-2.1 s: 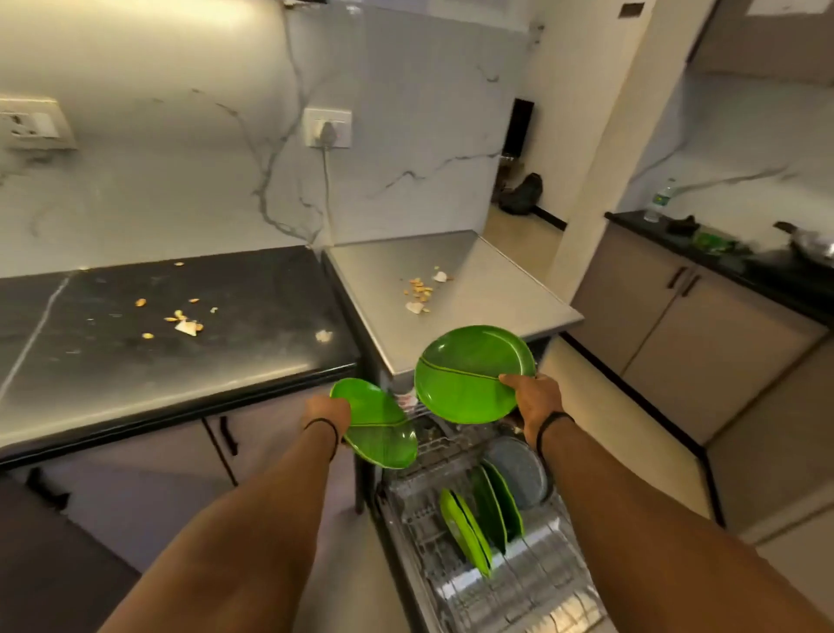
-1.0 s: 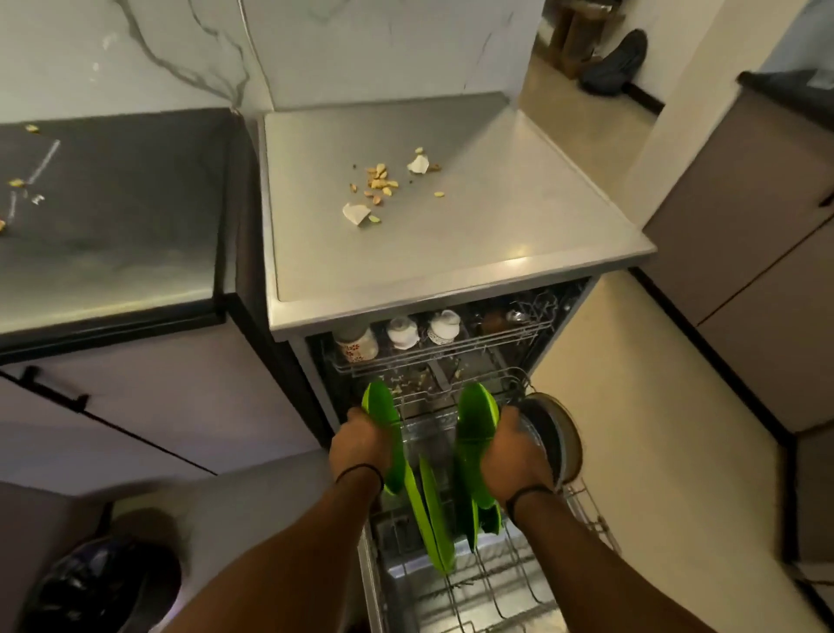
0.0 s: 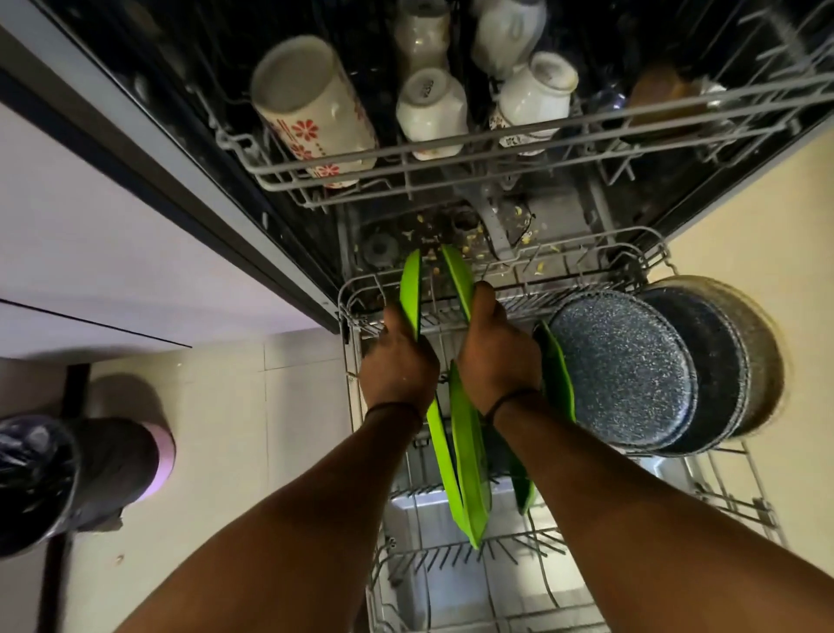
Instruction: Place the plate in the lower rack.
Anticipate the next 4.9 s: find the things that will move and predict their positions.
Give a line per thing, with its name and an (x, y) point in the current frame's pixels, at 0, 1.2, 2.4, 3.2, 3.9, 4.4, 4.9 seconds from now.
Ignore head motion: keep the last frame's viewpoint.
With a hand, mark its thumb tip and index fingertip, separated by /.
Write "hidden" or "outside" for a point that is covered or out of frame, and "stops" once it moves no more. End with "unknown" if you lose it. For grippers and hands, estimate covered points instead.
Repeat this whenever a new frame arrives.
small green plate: (410, 294) (432, 307) (456, 274) (488, 293) (493, 294) (489, 294) (519, 309)
round green plate: (460, 287) (476, 286) (562, 265) (576, 283) (540, 307) (550, 296) (549, 308)
left hand: (414, 337)/(401, 313) (446, 346)/(430, 325) (442, 302)/(429, 289) (476, 322)/(462, 310) (479, 319)/(467, 304) (445, 288)/(447, 300) (465, 316)/(467, 325)
right hand: (480, 327)/(484, 283) (498, 328)/(505, 291) (577, 311)/(603, 268) (609, 320)/(626, 277) (539, 329)/(572, 303) (551, 300)/(570, 288) (569, 300)/(590, 294)

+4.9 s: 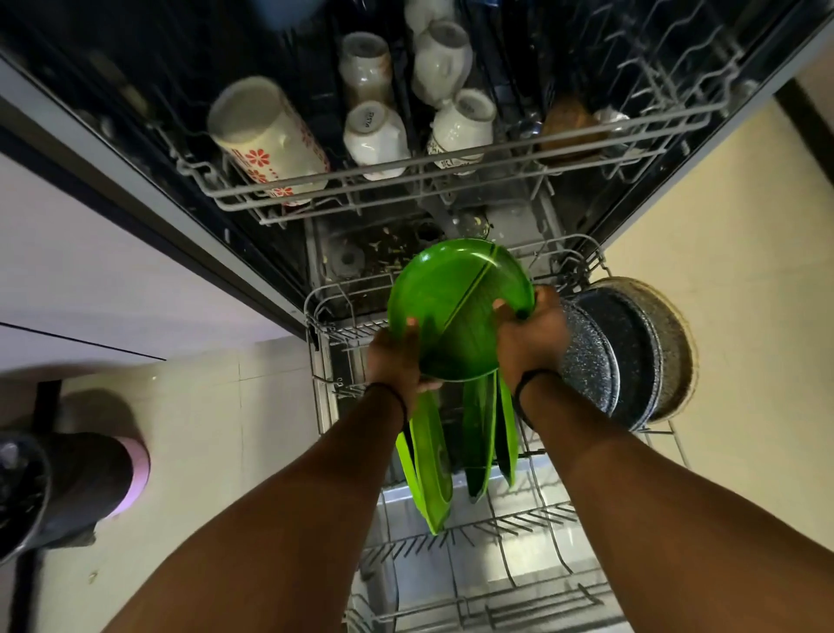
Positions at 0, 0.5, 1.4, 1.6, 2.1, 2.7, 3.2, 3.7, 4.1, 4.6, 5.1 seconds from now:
small green plate: (459, 309) (438, 304) (392, 325) (397, 324) (415, 333) (414, 340) (415, 347) (415, 338) stops
lower dishwasher rack: (486, 431) (486, 431) (486, 431) (486, 431) (486, 431) (486, 431) (486, 431) (486, 431) (500, 432) (475, 351) (443, 266)
left hand: (412, 318)/(415, 326) (388, 347)/(397, 337) (368, 308)/(370, 309) (367, 300)/(362, 306) (393, 320)/(393, 332) (384, 321)/(383, 334) (398, 393)/(378, 392) (500, 560)/(480, 533) outside/(508, 622) (478, 526)/(479, 523) (446, 392)/(449, 388)
right hand: (502, 300)/(520, 294) (457, 322)/(468, 291) (366, 360)/(381, 320) (366, 361)/(385, 328) (387, 365)/(400, 322) (410, 356)/(415, 335) (461, 412)/(459, 403) (541, 522)/(539, 516) (546, 627)/(550, 598) (520, 511)/(538, 502) (514, 360)/(494, 343)

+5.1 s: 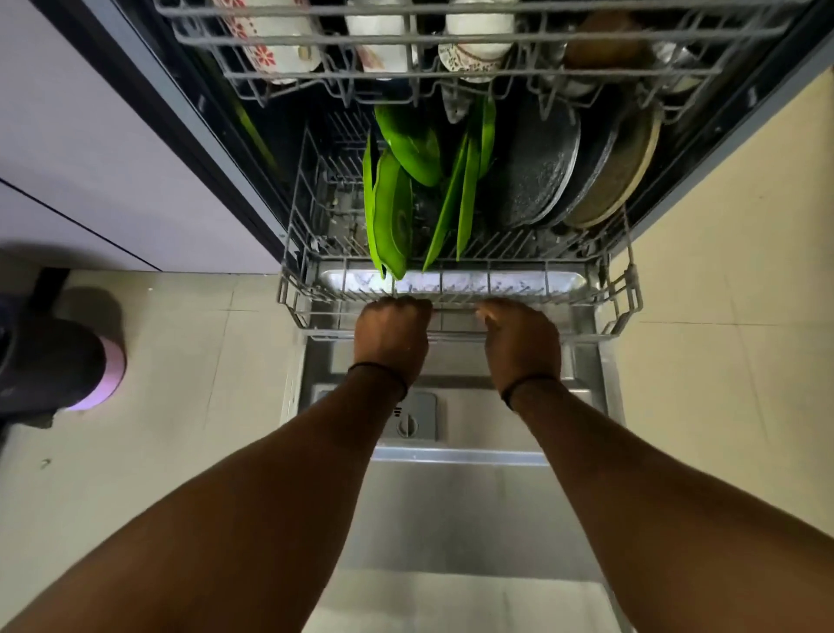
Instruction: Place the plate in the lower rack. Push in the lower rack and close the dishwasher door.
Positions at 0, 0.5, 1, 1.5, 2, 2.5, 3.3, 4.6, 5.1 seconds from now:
lower dishwasher rack: (459, 235) (466, 195) (467, 183) (456, 178) (456, 178) (456, 178) (456, 178) hidden hidden
dishwasher door: (459, 463) (459, 463) (459, 463) (459, 463) (459, 463) (455, 458) (458, 508) (508, 171) (532, 62)
left hand: (412, 335)/(418, 334) (419, 261)/(429, 207) (424, 236)/(428, 183) (410, 366)/(413, 314) (396, 539)/(393, 550) (381, 618)/(402, 624) outside outside outside
right hand: (496, 320)/(478, 299) (489, 216)/(483, 203) (493, 221)/(482, 170) (480, 346)/(477, 301) (479, 538)/(477, 535) outside outside outside unknown

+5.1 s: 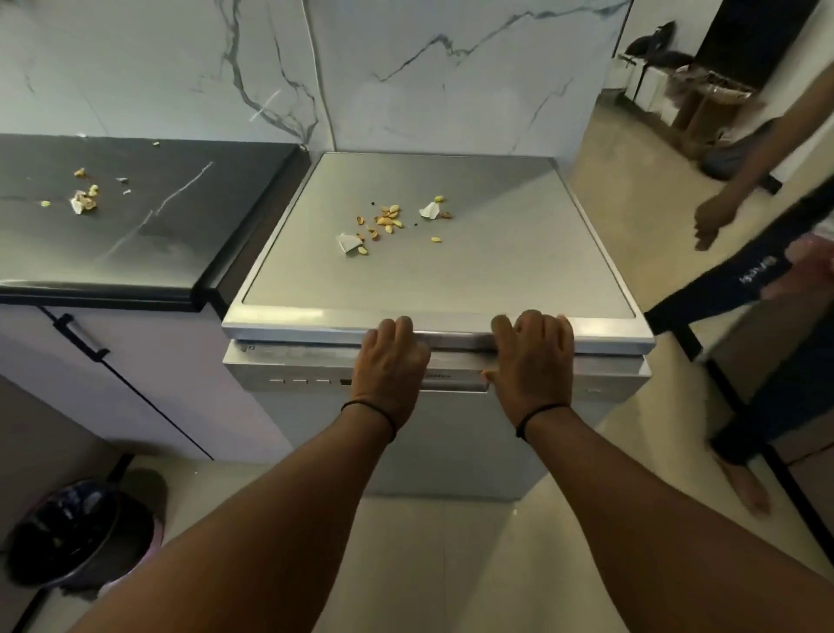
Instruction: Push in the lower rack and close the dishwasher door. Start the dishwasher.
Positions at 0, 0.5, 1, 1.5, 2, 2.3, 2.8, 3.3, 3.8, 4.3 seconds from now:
dishwasher door: (440, 424) (440, 411) (439, 403) (446, 406) (440, 411) (440, 411) (440, 411) (440, 411) hidden hidden
left hand: (403, 378)/(409, 368) (408, 362)/(395, 310) (415, 310)/(409, 303) (411, 317)/(408, 306) (416, 316)/(403, 303) (405, 308)/(396, 304) (409, 312)/(404, 296) (372, 160)/(348, 93) outside outside
right hand: (493, 382)/(506, 339) (486, 369)/(498, 309) (481, 337)/(486, 273) (460, 331)/(483, 305) (457, 325)/(483, 303) (455, 325)/(480, 298) (446, 307)/(472, 264) (409, 154)/(435, 94) outside outside

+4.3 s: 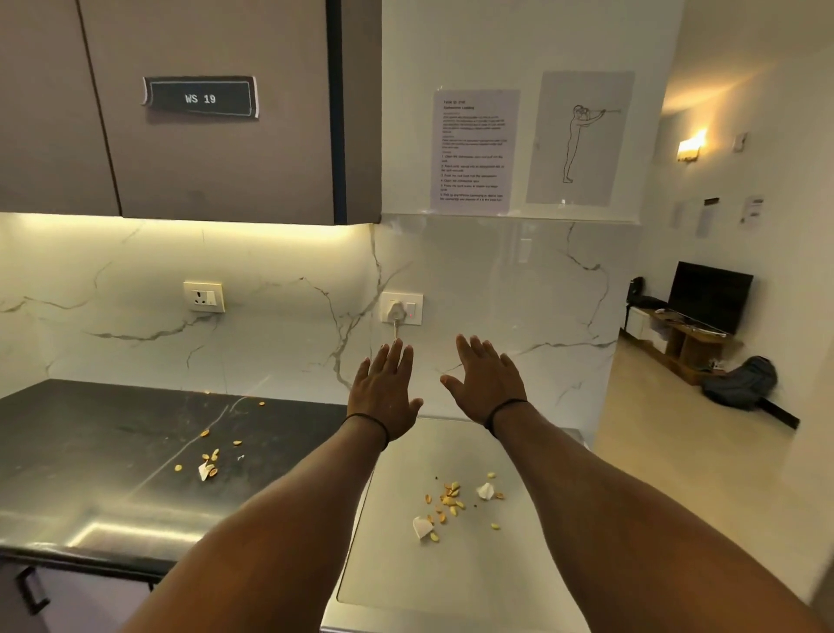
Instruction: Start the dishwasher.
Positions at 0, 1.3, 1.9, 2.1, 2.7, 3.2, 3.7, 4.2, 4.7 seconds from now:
left hand: (421, 393)/(406, 340) (457, 350)/(449, 340) (419, 322)/(418, 300) (427, 325)/(421, 301) (429, 329)/(419, 305) (432, 339)/(420, 315) (431, 340)/(421, 316) (419, 340)/(417, 319) (430, 367)/(428, 342)
right hand: (444, 372)/(462, 331) (475, 370)/(484, 380) (435, 323)/(430, 302) (426, 317)/(422, 298) (424, 319)/(420, 302) (418, 319)/(415, 303) (423, 327)/(418, 309) (432, 330)/(425, 310) (462, 364)/(450, 340)

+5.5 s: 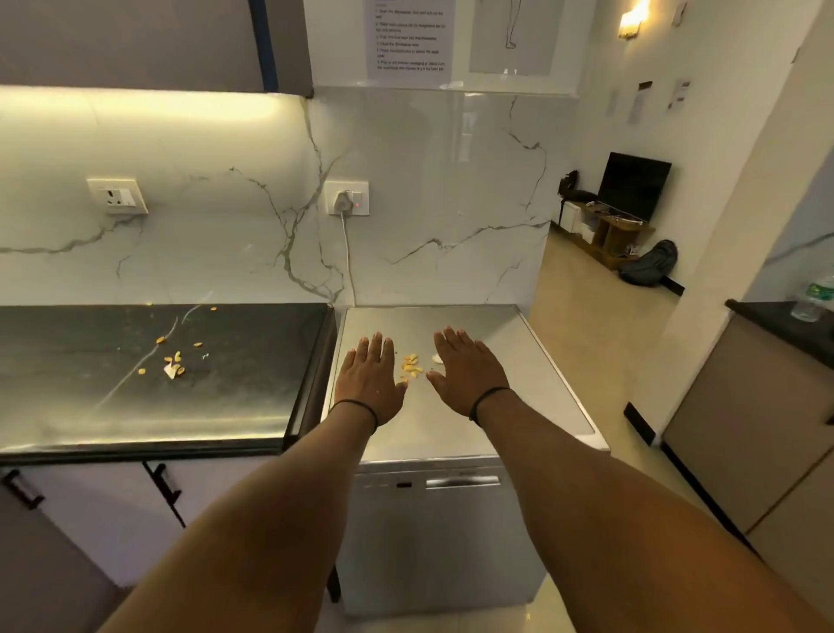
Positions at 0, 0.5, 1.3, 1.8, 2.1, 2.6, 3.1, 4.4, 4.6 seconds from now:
left hand: (405, 375)/(387, 331) (397, 510)/(374, 446) (362, 504)/(349, 455) (352, 499)/(347, 461) (353, 500)/(347, 468) (357, 507)/(345, 464) (388, 517)/(358, 478) (380, 512)/(367, 478) (379, 511)/(366, 477)
right hand: (428, 366)/(439, 326) (438, 487)/(447, 432) (396, 508)/(418, 454) (392, 516)/(415, 461) (393, 517)/(414, 461) (410, 515)/(417, 464) (430, 515)/(448, 471) (430, 512)/(444, 470) (444, 512)/(459, 470)

